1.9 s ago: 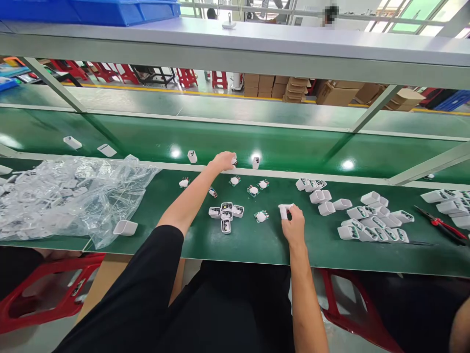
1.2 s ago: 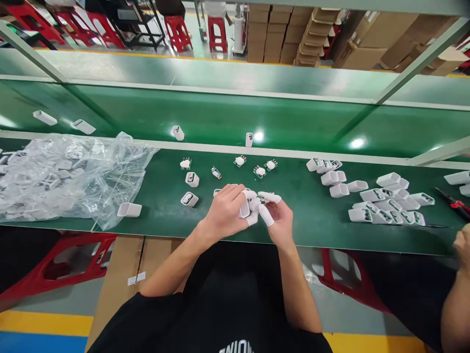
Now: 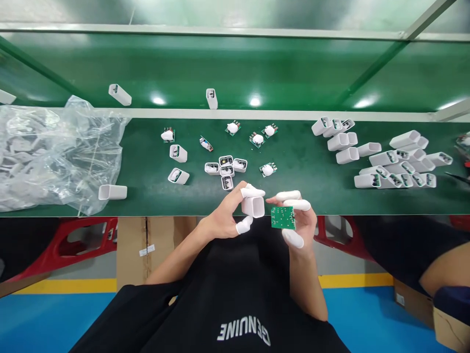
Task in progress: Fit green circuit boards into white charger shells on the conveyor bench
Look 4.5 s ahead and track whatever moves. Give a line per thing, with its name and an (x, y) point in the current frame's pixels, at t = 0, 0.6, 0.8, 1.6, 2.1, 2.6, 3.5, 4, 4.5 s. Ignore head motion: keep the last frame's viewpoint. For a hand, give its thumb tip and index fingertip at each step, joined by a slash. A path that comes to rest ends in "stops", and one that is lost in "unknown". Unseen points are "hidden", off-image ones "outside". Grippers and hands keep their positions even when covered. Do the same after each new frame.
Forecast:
white charger shell: (253, 206) (253, 212) (253, 212) (254, 211) (257, 210) (259, 206) (271, 197) (247, 107) (212, 90)
green circuit board: (283, 218) (270, 223) (267, 222) (268, 218) (259, 211) hidden hidden hidden hidden
left hand: (252, 218)/(263, 198) (254, 226)/(266, 203) (254, 225)/(266, 202) (252, 223)/(266, 200) (252, 223)/(264, 198) (260, 217)/(259, 194) (275, 206)/(265, 195) (257, 119)/(243, 114) (223, 109)/(218, 101)
right hand: (279, 229)/(284, 205) (263, 234)/(279, 215) (261, 232)/(275, 215) (261, 227)/(274, 210) (259, 228)/(278, 202) (257, 218)/(263, 193) (274, 192)/(269, 191) (295, 176)/(297, 168) (292, 174)/(292, 169)

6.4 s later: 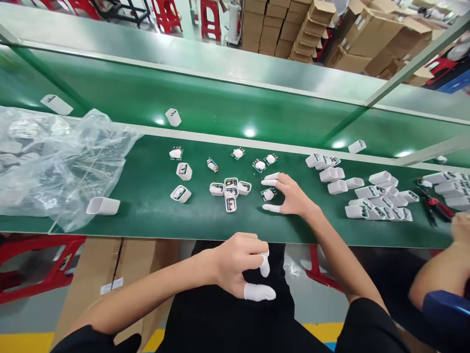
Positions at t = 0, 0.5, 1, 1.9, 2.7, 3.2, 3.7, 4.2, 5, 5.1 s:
white charger shell: (328, 175) (332, 172) (304, 195) (277, 188) (278, 189) (278, 189) (278, 189) (276, 186) (287, 189) (291, 186)
green circuit board: (269, 194) (279, 184) (291, 174) (294, 185) (290, 188) (290, 187) (290, 187) (280, 184) (290, 178) hidden
left hand: (277, 297)/(261, 276) (321, 171)/(330, 173) (313, 202)/(313, 198) (282, 196)/(286, 174) (281, 197)/(287, 174) (281, 196)/(288, 174) (281, 196)/(288, 175) (287, 196)/(277, 171) (292, 211)/(284, 172) (293, 215)/(287, 173)

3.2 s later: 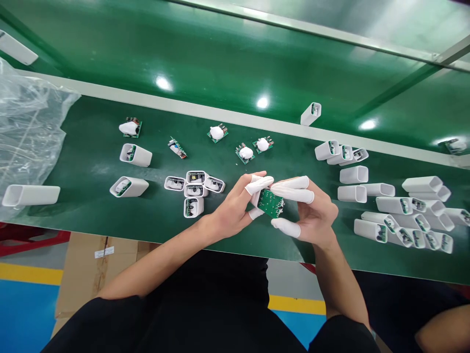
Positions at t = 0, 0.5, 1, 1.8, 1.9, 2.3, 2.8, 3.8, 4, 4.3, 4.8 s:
white charger shell: (258, 197) (259, 197) (255, 194) (269, 205) (276, 204) (278, 204) (280, 210) (229, 55) (214, 69) (34, 39) (34, 39)
green circuit board: (271, 204) (271, 203) (260, 191) (276, 187) hidden hidden hidden hidden hidden hidden hidden
white charger shell with board: (311, 114) (311, 114) (311, 114) (311, 114) (311, 114) (311, 114) (311, 114) (311, 114) (311, 114) (101, 46) (84, 58)
left hand: (263, 205)/(274, 179) (263, 204)/(275, 179) (270, 207)/(261, 170) (270, 235)/(268, 177) (269, 242)/(270, 180) (272, 223)/(268, 196) (275, 226)/(260, 203) (233, 95)/(237, 93) (223, 93)/(227, 92) (178, 81)/(174, 73) (164, 88)/(159, 78)
right hand: (267, 222)/(278, 192) (266, 219)/(275, 191) (255, 214)/(271, 188) (258, 213)/(276, 188) (262, 219)/(281, 188) (286, 213)/(273, 193) (275, 199)/(272, 199) (286, 191)/(273, 184) (287, 186)/(274, 181) (282, 183)/(274, 183) (280, 179)/(274, 181)

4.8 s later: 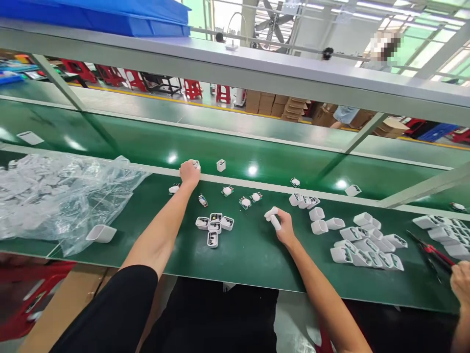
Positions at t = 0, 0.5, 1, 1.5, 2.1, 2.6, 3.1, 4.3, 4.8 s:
white charger shell with board: (195, 166) (123, 182) (87, 220) (110, 181) (212, 168) (220, 168) stops
green circuit board: (295, 181) (295, 181) (295, 181) (295, 181) (295, 181) (252, 178) (281, 197) (270, 211) (289, 211)
white charger shell: (319, 227) (319, 227) (319, 227) (319, 227) (319, 227) (319, 227) (319, 227) (319, 220) (287, 245)
left hand: (201, 169)/(200, 165) (174, 175)/(178, 169) (168, 210)/(174, 197) (181, 178)/(182, 173) (221, 170)/(222, 163) (251, 181)/(250, 175) (268, 204)/(273, 196) (315, 225)/(321, 225) (294, 258)/(291, 236)
right hand: (269, 214)/(266, 219) (269, 216)/(268, 218) (270, 215)/(271, 218) (266, 214)/(266, 217) (268, 210)/(268, 217) (263, 213)/(267, 218) (278, 203)/(283, 189) (448, 273)/(433, 257) (271, 208)/(274, 203)

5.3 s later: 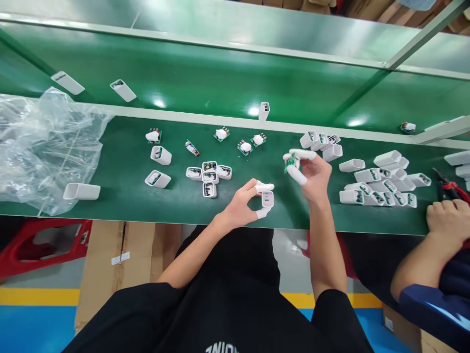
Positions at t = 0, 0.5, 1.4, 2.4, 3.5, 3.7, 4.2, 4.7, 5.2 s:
green circuit board: (292, 162) (286, 213) (278, 215) (270, 203) hidden hidden hidden hidden hidden
white charger shell: (267, 198) (268, 208) (265, 212) (264, 208) (254, 192) (255, 195) (276, 178) (216, 100) (201, 103)
left hand: (267, 205)/(273, 188) (266, 214)/(273, 197) (269, 217)/(275, 197) (267, 213)/(275, 196) (271, 210)/(254, 201) (275, 214)/(257, 203) (292, 197)/(281, 177) (230, 110)/(227, 95) (276, 126)/(266, 116)
right hand: (283, 170)/(290, 156) (277, 226)/(293, 205) (271, 225)/(284, 208) (270, 224)/(280, 204) (274, 199)/(260, 190) (276, 201)/(264, 194) (296, 190)/(290, 173) (284, 180)/(283, 177) (337, 154)/(340, 153)

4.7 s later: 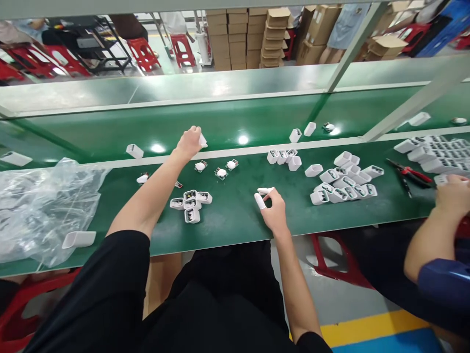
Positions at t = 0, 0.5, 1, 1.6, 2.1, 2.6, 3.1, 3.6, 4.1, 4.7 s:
white charger shell: (201, 139) (189, 144) stops
white charger shell: (295, 163) (295, 165) (253, 197) (249, 194) (241, 190) (239, 193) (238, 194) (239, 194) (240, 190) (235, 190)
green circuit board: (231, 165) (231, 165) (231, 165) (237, 165) (247, 177) (237, 186) (237, 188) (237, 189) (238, 187) (232, 181)
left hand: (205, 146)/(202, 136) (235, 153)/(226, 148) (254, 207)/(251, 199) (246, 201)/(243, 193) (240, 197)/(236, 181) (240, 197)/(234, 179) (241, 198)/(235, 180) (241, 198)/(235, 179) (240, 195)/(234, 180) (237, 194)/(230, 176)
right hand: (255, 194)/(256, 192) (295, 164)/(298, 162) (252, 198)/(253, 200) (233, 170)/(236, 166) (248, 182)/(248, 168) (241, 198)/(233, 178) (241, 201)/(233, 180) (242, 198)/(232, 180) (240, 201)/(231, 175) (237, 197)/(228, 180)

